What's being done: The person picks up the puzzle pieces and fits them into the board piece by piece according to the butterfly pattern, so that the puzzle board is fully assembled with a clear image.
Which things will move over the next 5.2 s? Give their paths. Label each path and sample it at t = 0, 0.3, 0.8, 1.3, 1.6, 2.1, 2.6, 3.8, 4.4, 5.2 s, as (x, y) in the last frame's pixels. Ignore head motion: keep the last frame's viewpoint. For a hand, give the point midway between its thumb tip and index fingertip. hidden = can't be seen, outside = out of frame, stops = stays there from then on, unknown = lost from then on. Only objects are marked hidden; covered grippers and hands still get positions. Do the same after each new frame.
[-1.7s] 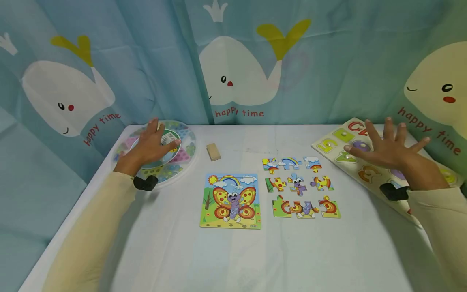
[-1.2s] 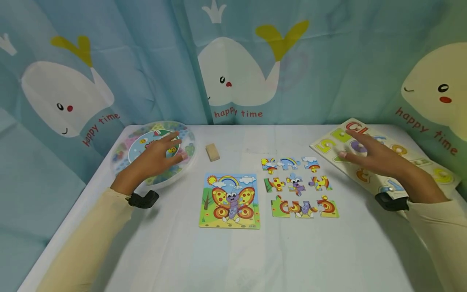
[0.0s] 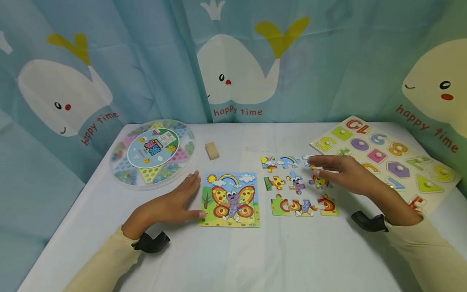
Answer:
green jigsaw piece with left lower wing: (281, 207) (281, 207) (281, 207) (281, 207) (281, 207) (279, 206) (279, 206) (277, 206) (263, 201) (234, 206)
right hand: (320, 167) (313, 176) (298, 191) (292, 197) (289, 199) (285, 203) (287, 204) (284, 197) (272, 192) (240, 196)

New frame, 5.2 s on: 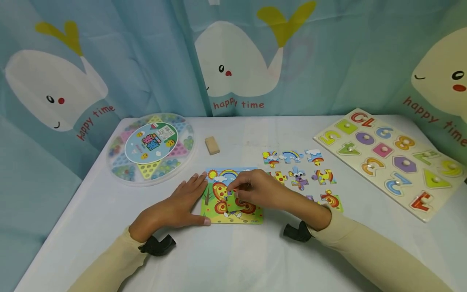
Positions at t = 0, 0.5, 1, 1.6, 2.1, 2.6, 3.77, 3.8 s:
green jigsaw piece with left lower wing: (235, 203) (222, 203) (214, 202) (214, 206) stops
right hand: (242, 193) (231, 192) (222, 193) (224, 196) (223, 198) (222, 198) (221, 202) (221, 203)

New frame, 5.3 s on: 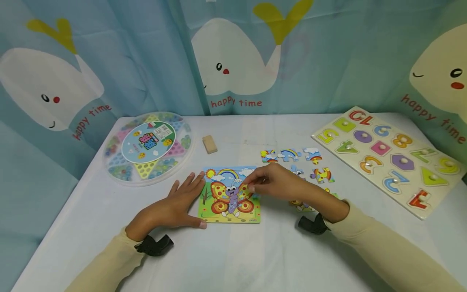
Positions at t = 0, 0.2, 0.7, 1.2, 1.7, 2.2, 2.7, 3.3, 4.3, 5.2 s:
right hand: (256, 188) (263, 188) (283, 187) (298, 188) (307, 189) (311, 194) (307, 201) (309, 205) (310, 202) (299, 197)

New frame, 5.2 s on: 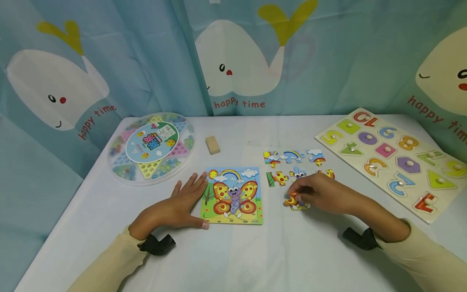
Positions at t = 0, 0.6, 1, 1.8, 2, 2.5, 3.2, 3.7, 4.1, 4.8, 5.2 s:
jigsaw piece with purple butterfly body: (297, 202) (288, 196) (277, 192) (257, 196) (252, 199) (245, 203) (236, 207) (232, 209) stops
right hand: (302, 199) (294, 193) (284, 188) (263, 191) (258, 193) (252, 196) (240, 202) (235, 204) stops

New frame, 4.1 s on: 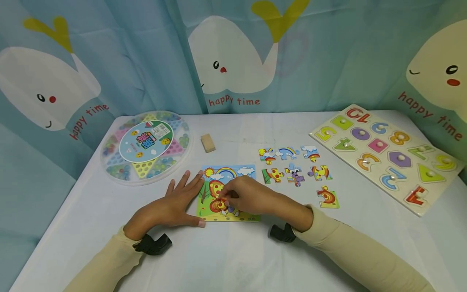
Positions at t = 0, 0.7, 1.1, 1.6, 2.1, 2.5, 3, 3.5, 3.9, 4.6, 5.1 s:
right hand: (232, 202) (230, 203) (228, 203) (229, 205) (229, 204) (230, 204) (235, 199) (250, 196) (264, 194) (293, 191) (309, 191)

